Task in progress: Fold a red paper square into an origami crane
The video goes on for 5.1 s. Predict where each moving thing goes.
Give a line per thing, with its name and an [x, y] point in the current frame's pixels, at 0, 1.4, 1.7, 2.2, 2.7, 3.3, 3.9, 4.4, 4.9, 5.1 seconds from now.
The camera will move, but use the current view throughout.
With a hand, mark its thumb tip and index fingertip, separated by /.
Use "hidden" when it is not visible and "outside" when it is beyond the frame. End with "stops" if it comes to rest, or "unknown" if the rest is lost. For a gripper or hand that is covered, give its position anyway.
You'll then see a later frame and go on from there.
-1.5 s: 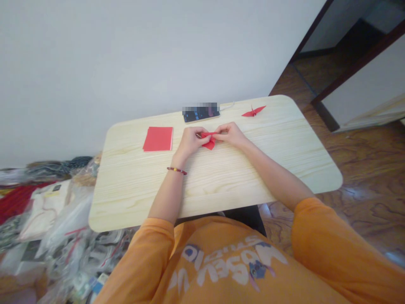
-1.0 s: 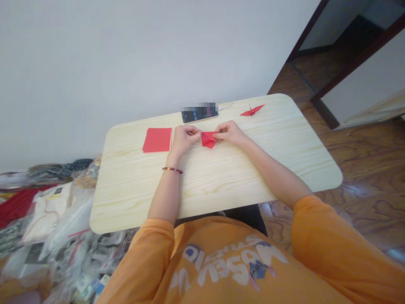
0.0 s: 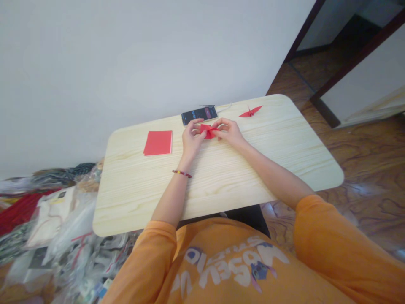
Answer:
partly folded red origami paper: [208, 132] [215, 135] stops
left hand: [207, 131]/[204, 121] [213, 130]/[213, 132] [215, 133]/[214, 133] stops
right hand: [210, 132]/[214, 128] [213, 122]/[216, 125] [214, 121]/[215, 125] [213, 123]/[214, 126] [214, 124]/[214, 127] [213, 125]/[214, 128] [214, 123]/[214, 127] [213, 125]/[214, 128] [215, 123]/[214, 128] [217, 119]/[215, 126]

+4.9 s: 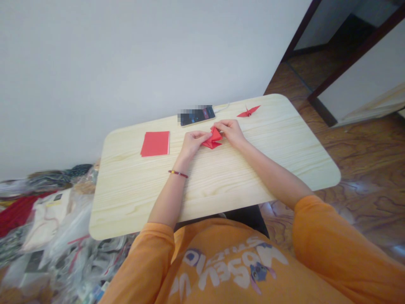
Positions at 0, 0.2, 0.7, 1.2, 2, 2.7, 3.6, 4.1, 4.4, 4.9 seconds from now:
right hand: [213, 123]/[212, 128] [214, 119]/[213, 127] [210, 126]/[212, 130] [211, 125]/[213, 129] [213, 121]/[212, 128] [213, 127]/[214, 130] [210, 128]/[212, 131] stops

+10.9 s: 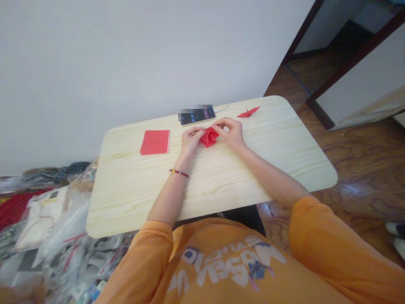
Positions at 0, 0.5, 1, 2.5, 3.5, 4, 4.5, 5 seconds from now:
partly folded red origami paper: [209, 137] [212, 134] [211, 135] [205, 128] [207, 137] [208, 135] [210, 130] [214, 126]
left hand: [205, 131]/[205, 130] [210, 130]/[203, 122] [208, 129]/[204, 126] [203, 123]/[198, 119] [208, 129]/[204, 123] [206, 130]/[202, 125] [205, 130]/[203, 127] [200, 126]/[196, 122]
right hand: [212, 126]/[213, 127] [212, 126]/[212, 128] [210, 128]/[210, 130] [205, 134]/[199, 122] [208, 130]/[208, 133] [208, 127]/[210, 131] [211, 123]/[213, 127] [217, 118]/[219, 123]

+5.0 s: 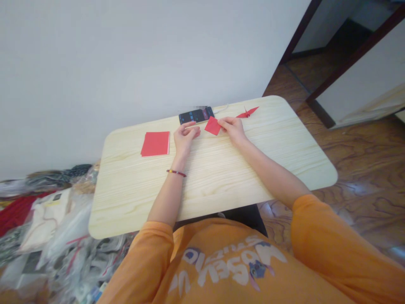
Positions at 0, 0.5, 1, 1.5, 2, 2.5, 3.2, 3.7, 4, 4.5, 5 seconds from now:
partly folded red origami paper: [213, 127] [213, 127] [210, 136] [209, 134] [210, 133] [211, 132] [210, 133] [207, 130] [205, 130] [207, 132] [208, 132]
left hand: [200, 127]/[195, 123] [204, 131]/[202, 125] [211, 135]/[208, 125] [207, 131]/[204, 131] [208, 133]/[206, 128] [209, 131]/[205, 125] [209, 130]/[208, 129] [205, 128]/[201, 126] [204, 128]/[200, 125] [208, 130]/[203, 127] [209, 132]/[204, 125]
right hand: [216, 119]/[218, 124] [214, 120]/[217, 124] [209, 128]/[209, 127] [212, 121]/[212, 123] [212, 130]/[212, 125] [212, 128]/[210, 125] [213, 129]/[209, 129] [211, 127]/[207, 124] [209, 125]/[209, 126] [208, 129]/[208, 128] [208, 129]/[209, 127]

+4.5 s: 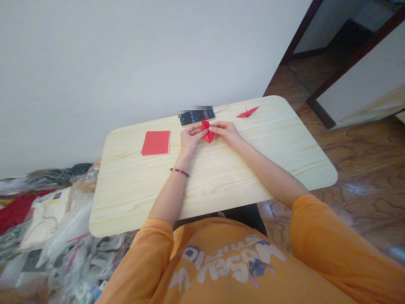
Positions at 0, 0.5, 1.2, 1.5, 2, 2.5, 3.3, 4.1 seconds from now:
left hand: [209, 130]/[203, 126] [210, 132]/[204, 125] [211, 132]/[206, 124] [213, 135]/[207, 126] [213, 137]/[206, 128] [212, 139]/[208, 130] [213, 141]/[209, 131] [212, 138]/[209, 131]

